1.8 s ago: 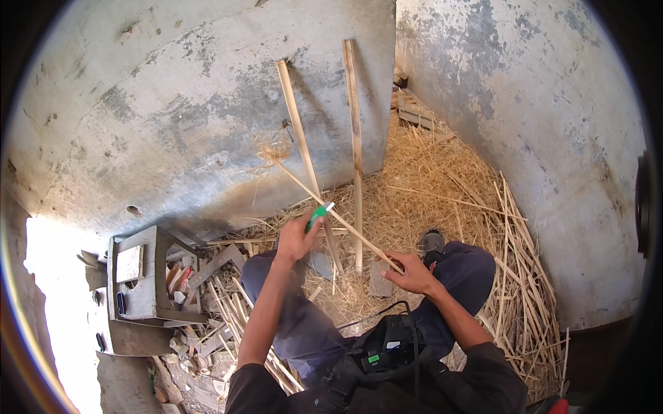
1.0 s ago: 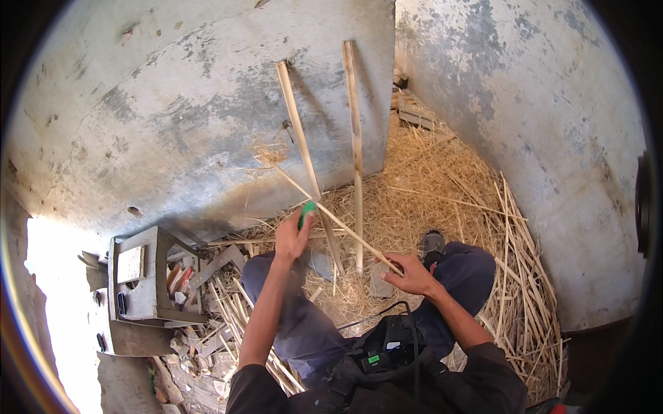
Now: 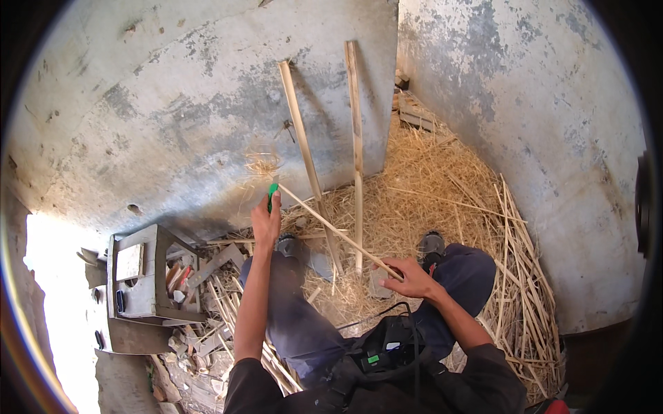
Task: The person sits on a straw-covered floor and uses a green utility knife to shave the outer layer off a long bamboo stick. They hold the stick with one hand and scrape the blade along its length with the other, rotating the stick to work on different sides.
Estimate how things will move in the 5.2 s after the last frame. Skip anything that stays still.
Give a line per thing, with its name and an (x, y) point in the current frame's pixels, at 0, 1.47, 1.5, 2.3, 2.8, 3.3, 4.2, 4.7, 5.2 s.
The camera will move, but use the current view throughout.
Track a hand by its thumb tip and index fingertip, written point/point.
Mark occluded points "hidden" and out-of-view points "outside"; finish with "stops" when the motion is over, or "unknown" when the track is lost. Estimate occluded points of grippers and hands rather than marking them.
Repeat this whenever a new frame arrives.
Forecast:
green utility knife: (272, 193) (320, 219) (323, 220) (333, 226) (323, 221) (313, 212) (293, 208) (319, 219) (318, 216)
long bamboo stick with frayed tip: (334, 229) (336, 218) (336, 218) (336, 212) (333, 216) (335, 216) (334, 223) (337, 216) (338, 214)
left hand: (279, 194)/(278, 205) (321, 225)/(313, 224) (322, 226)/(315, 225) (336, 231)/(324, 227) (326, 226)/(316, 225) (322, 219)/(311, 217) (299, 210)/(293, 212) (324, 223)/(314, 224) (323, 219)/(314, 216)
right hand: (381, 284)/(376, 268) (380, 277)/(377, 261) (380, 277)/(377, 261) (382, 269)/(380, 251) (382, 273)/(381, 253) (382, 272)/(381, 253) (384, 279)/(383, 259) (383, 275)/(382, 253) (384, 273)/(381, 252)

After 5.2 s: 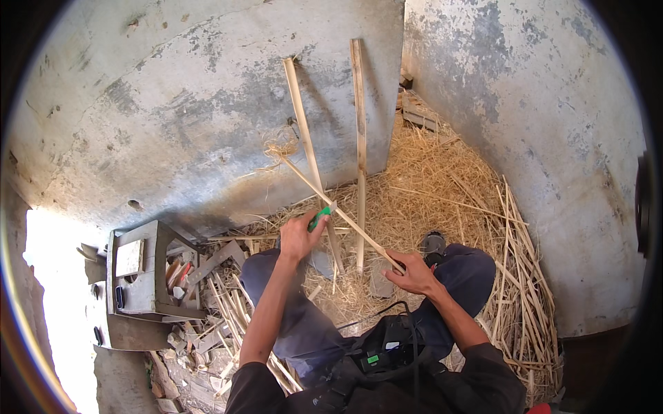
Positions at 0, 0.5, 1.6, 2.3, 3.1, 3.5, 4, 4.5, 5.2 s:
green utility knife: (321, 214) (318, 212) (306, 204) (295, 197) (278, 196) (316, 218) (333, 223) (345, 255) (349, 271)
long bamboo stick with frayed tip: (341, 213) (340, 214) (342, 218) (347, 224) (376, 227) (359, 225) (329, 195) (308, 190) (295, 198)
left hand: (327, 218)/(317, 215) (322, 215)/(314, 212) (310, 206)/(300, 206) (301, 198)/(292, 200) (283, 197)/(279, 200) (320, 222)/(313, 220) (337, 231)/(328, 226) (351, 259)/(339, 258) (357, 276)/(346, 268)
right hand: (386, 273)/(383, 252) (386, 275)/(384, 255) (388, 277)/(385, 255) (395, 282)/(391, 261) (429, 290)/(427, 272) (412, 285)/(409, 264) (382, 256)/(383, 243) (377, 262)/(377, 246) (380, 281)/(380, 260)

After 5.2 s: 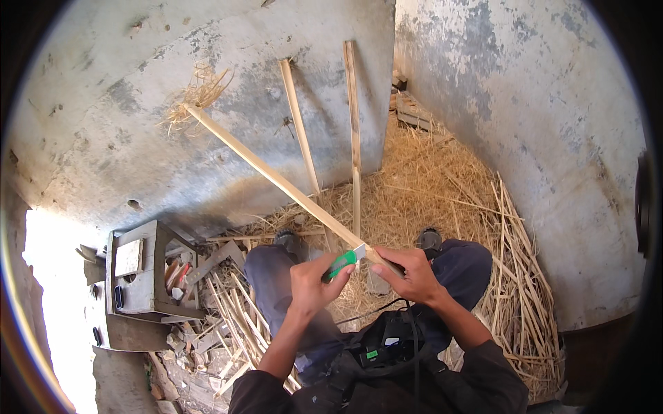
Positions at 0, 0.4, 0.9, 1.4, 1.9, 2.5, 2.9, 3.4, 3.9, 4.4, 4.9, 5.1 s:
green utility knife: (344, 261) (348, 263) (344, 264) (320, 253) (350, 266) (355, 272) (349, 267) (339, 260) (271, 225) (335, 263) (341, 261) (332, 256)
long bamboo stick with frayed tip: (291, 190) (292, 191) (290, 190) (306, 190) (296, 191) (296, 187) (295, 188) (297, 191) (301, 211) (300, 194) stops
left hand: (352, 266)/(341, 258) (353, 269)/(340, 261) (346, 266)/(334, 259) (326, 260)/(315, 252) (359, 273)/(346, 260) (364, 278)/(352, 263) (354, 272)/(343, 258) (344, 265)/(335, 252) (287, 234)/(273, 222) (340, 268)/(330, 254) (346, 268)/(338, 255) (339, 260)/(329, 247)
right hand: (374, 270)/(374, 250) (377, 274)/(377, 253) (378, 278)/(377, 256) (386, 280)/(385, 259) (380, 279)/(380, 257) (381, 279)/(381, 254) (380, 280)/(380, 256) (382, 282)/(383, 259) (386, 292)/(385, 270) (387, 284)/(388, 262) stops

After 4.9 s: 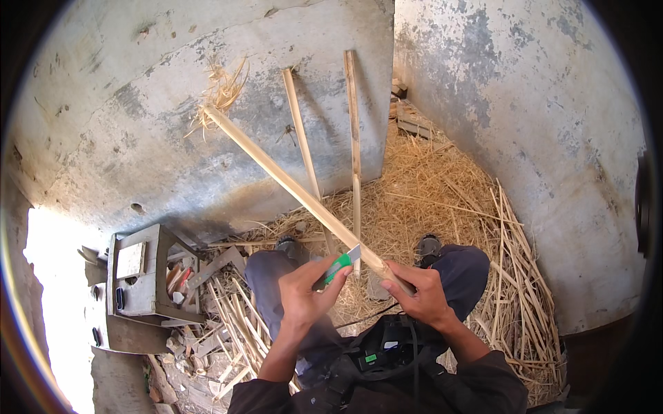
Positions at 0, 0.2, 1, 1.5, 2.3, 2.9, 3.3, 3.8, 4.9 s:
green utility knife: (341, 264) (332, 259) (285, 228) (281, 225) (293, 232) (292, 226) (261, 208) (265, 202) (248, 182)
long bamboo stick with frayed tip: (305, 198) (304, 201) (309, 213) (310, 211) (316, 204) (312, 212) (314, 225) (314, 219) (323, 224)
left hand: (346, 270)/(338, 257) (339, 263)/(329, 250) (288, 231)/(277, 222) (283, 226)/(271, 216) (299, 236)/(288, 223) (295, 230)/(284, 219) (264, 208)/(255, 202) (271, 204)/(261, 197) (252, 180)/(242, 177)
right hand: (383, 286)/(386, 262) (383, 286)/(386, 263) (389, 298)/(391, 275) (391, 299)/(393, 276) (396, 292)/(397, 271) (393, 296)/(395, 274) (395, 302)/(395, 282) (396, 300)/(395, 279) (401, 304)/(400, 281)

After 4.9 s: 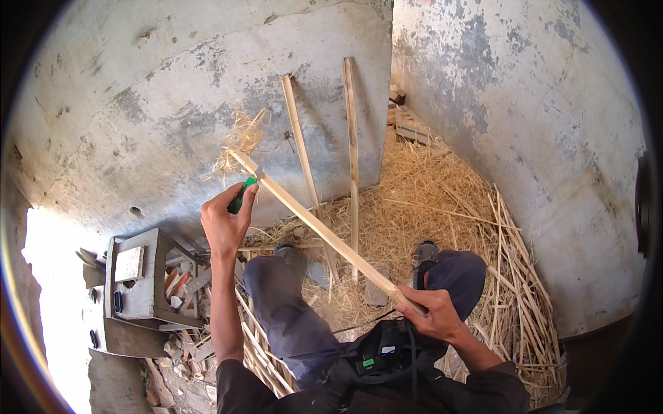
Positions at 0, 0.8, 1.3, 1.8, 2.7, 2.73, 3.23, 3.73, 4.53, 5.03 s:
green utility knife: (247, 187) (173, 174) (244, 208) (328, 251) (357, 270) (358, 270) (357, 270) (356, 269) (337, 262) (354, 272)
long bamboo stick with frayed tip: (321, 230) (320, 236) (335, 210) (330, 219) (317, 208) (317, 208) (315, 206) (316, 206) (313, 209) (308, 200)
left hand: (251, 186)/(241, 182) (176, 170)/(174, 172) (241, 210)/(253, 218) (332, 255)/(324, 250) (362, 275)/(352, 265) (362, 276)/(352, 266) (362, 276)/(352, 265) (357, 277)/(348, 265) (337, 270)/(326, 257) (354, 280)/(346, 266)
right hand: (398, 308)/(397, 287) (412, 313)/(411, 294) (408, 279)/(396, 275) (396, 280)/(391, 283) (391, 284)/(386, 277) (391, 284)/(386, 276) (390, 285)/(386, 273) (389, 286)/(385, 271) (390, 293)/(389, 277) (389, 290)/(386, 272)

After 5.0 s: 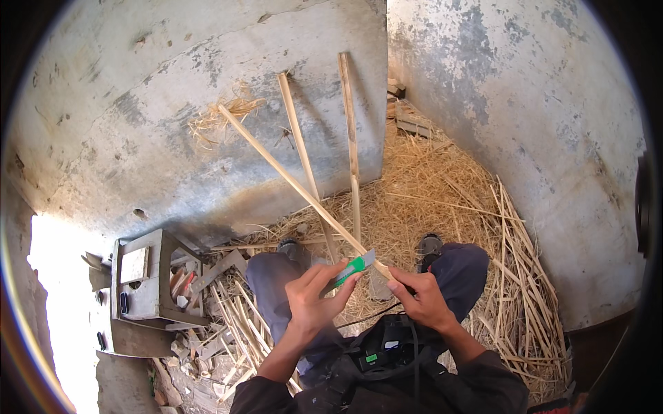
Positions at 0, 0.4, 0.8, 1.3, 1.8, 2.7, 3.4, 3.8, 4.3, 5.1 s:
green utility knife: (354, 267) (352, 265) (271, 221) (318, 246) (260, 209) (275, 212) (256, 192) (261, 186) (245, 181) (240, 175)
long bamboo stick with frayed tip: (307, 196) (308, 193) (311, 229) (309, 214) (311, 230) (318, 222) (322, 227) (325, 225) (324, 231) (330, 230)
left hand: (354, 275)/(345, 261) (352, 272)/(344, 258) (286, 233)/(274, 227) (322, 254)/(309, 242) (270, 217)/(258, 210) (279, 216)/(268, 207) (261, 196)/(251, 192) (263, 190)/(253, 186) (248, 184)/(238, 181) (243, 175)/(237, 178)
right hand: (390, 284)/(386, 266) (390, 284)/(387, 264) (389, 300)/(386, 283) (393, 296)/(390, 278) (396, 305)/(392, 288) (399, 304)/(397, 284) (404, 305)/(402, 287) (405, 305)/(402, 287) (407, 311)/(404, 293) (414, 307)/(412, 288)

